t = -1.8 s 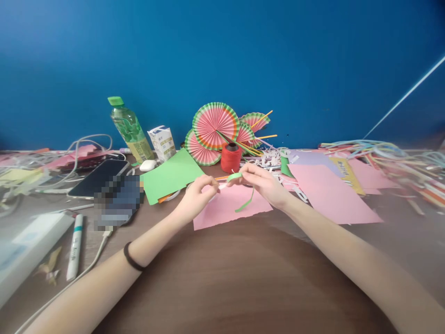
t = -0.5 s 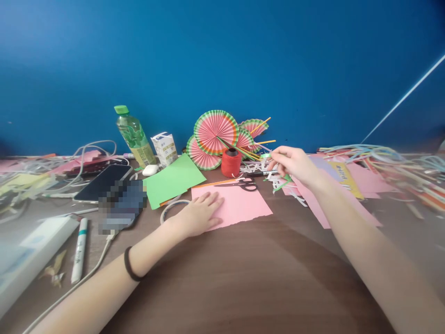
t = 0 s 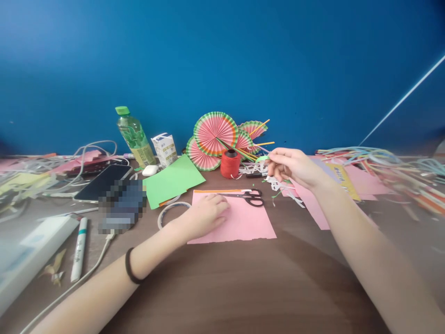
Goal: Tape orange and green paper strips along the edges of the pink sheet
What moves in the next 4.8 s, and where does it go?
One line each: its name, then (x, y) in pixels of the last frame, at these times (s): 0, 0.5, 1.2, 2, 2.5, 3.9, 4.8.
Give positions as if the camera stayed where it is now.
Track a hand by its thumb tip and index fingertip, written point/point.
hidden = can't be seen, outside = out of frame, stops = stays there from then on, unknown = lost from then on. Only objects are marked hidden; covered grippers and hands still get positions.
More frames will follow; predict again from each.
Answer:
green paper strip: (270, 165) (282, 153) (276, 164) (262, 183) (257, 185) (211, 171) (227, 183)
black-handled scissors: (247, 197) (251, 191) (251, 181) hidden hidden (250, 181) (250, 181)
left hand: (225, 218)/(232, 211) (247, 205)/(250, 199) (247, 186)/(246, 181) (237, 180)/(237, 190) (245, 187)/(248, 195) (220, 170)/(223, 175) (213, 186)/(211, 195)
right hand: (266, 157)/(271, 164) (281, 145)/(281, 150) (271, 153)/(275, 162) (248, 182)/(246, 185) (246, 185)/(242, 184) (277, 157)/(270, 151) (253, 184)/(249, 183)

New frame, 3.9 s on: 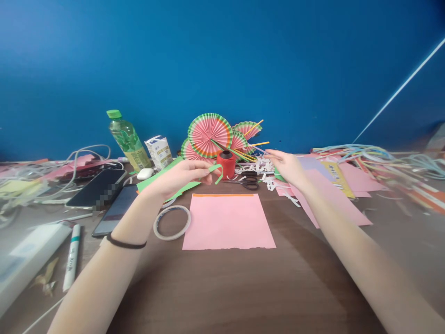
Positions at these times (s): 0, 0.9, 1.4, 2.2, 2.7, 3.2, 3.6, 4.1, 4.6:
green paper strip: (203, 174) (221, 185) (223, 185) (225, 180) (224, 184) (225, 175) (225, 172) (225, 173) (226, 183)
left hand: (212, 173)/(216, 178) (206, 190)/(205, 199) (204, 190)/(203, 193) (203, 182)/(199, 187) (204, 189)/(199, 193) (202, 176)/(195, 177) (200, 171)/(192, 177) (199, 171)/(191, 179) (199, 188)/(200, 184)
right hand: (271, 158)/(264, 152) (247, 186)/(243, 185) (251, 186)/(251, 185) (252, 183)/(253, 181) (254, 183)/(254, 182) (254, 179)/(255, 179) (256, 174)/(258, 174) (256, 175)/(258, 174) (257, 179)/(259, 178)

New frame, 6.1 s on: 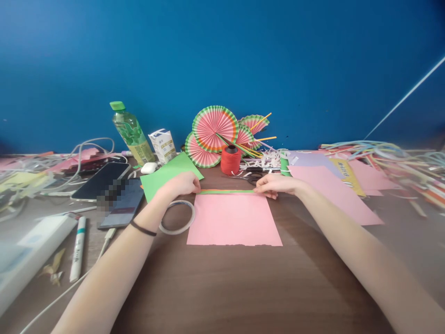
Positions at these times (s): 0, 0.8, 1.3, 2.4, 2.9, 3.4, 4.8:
left hand: (198, 192)/(199, 194) (197, 193)/(197, 196) (197, 193)/(197, 196) (196, 193)/(203, 194) (210, 191)/(206, 193) (215, 194)/(224, 195) (223, 196)/(227, 191)
right hand: (252, 192)/(266, 193) (250, 196)/(265, 195) (249, 195)/(264, 195) (248, 193)/(262, 193) (248, 194)/(262, 193) (249, 192)/(262, 194) (249, 182)/(260, 187)

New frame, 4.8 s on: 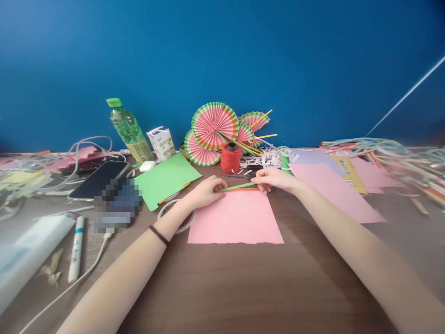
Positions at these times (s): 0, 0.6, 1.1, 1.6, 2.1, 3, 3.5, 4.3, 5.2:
left hand: (224, 194)/(227, 190) (224, 194)/(222, 192) (224, 196)/(224, 191) (215, 186)/(223, 188) (217, 189)/(224, 190) (218, 188)/(225, 192) (218, 188)/(226, 191) (241, 204)/(245, 189) (242, 203)/(244, 188)
right hand: (249, 181)/(261, 185) (251, 187)/(261, 190) (251, 188)/(261, 191) (251, 189)/(262, 191) (252, 189)/(262, 192) (254, 191)/(263, 193) (255, 191)/(263, 193) (252, 189)/(267, 193) (258, 193)/(269, 194)

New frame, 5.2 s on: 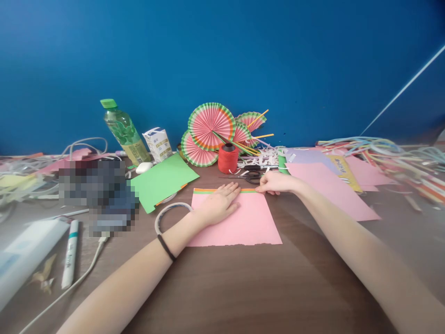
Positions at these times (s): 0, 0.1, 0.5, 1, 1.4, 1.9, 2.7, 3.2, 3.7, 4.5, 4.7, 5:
green paper strip: (229, 191) (229, 191) (229, 191) (229, 191) (229, 191) (229, 191) (229, 191) (229, 188) (224, 178) stops
pink sheet with orange border: (232, 217) (232, 217) (232, 217) (232, 217) (232, 217) (232, 217) (233, 212) (233, 211) (228, 198) stops
black-handled scissors: (248, 175) (248, 175) (248, 175) (248, 175) (248, 175) (248, 175) (248, 175) (250, 176) (260, 173) (267, 172) stops
right hand: (255, 193)/(266, 194) (256, 192)/(266, 194) (259, 193)/(269, 193) (249, 184)/(266, 189) (255, 192)/(273, 192) (258, 192)/(276, 190) (257, 185)/(270, 184) (257, 179)/(251, 176) (263, 176)/(256, 175) (267, 180)/(268, 178) stops

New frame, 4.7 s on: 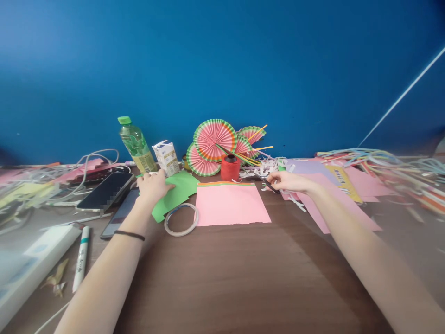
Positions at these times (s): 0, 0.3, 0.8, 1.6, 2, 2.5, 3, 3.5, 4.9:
black-handled scissors: (267, 182) (267, 181) (268, 180) (268, 181) (268, 181) (262, 179) (247, 180) (237, 183) (237, 181)
green paper sheet: (172, 193) (172, 193) (178, 176) (181, 170) (174, 177) (167, 196) stops
orange paper sheet: hidden hidden hidden (178, 175) (179, 173) (185, 162) (198, 159) stops
left hand: (174, 184)/(164, 177) (179, 185)/(170, 180) (179, 182)/(177, 176) (175, 177)/(178, 163) (178, 167)/(178, 171) (173, 150)/(176, 152) (191, 162)/(188, 155) (193, 163)/(191, 153) (193, 164)/(193, 155)
right hand: (268, 188)/(269, 186) (267, 188)/(268, 186) (266, 186)/(268, 185) (264, 185)/(267, 186) (263, 186)/(267, 187) (258, 186)/(262, 185) (247, 178)/(245, 192) (235, 190)/(237, 191) (234, 192)/(242, 192)

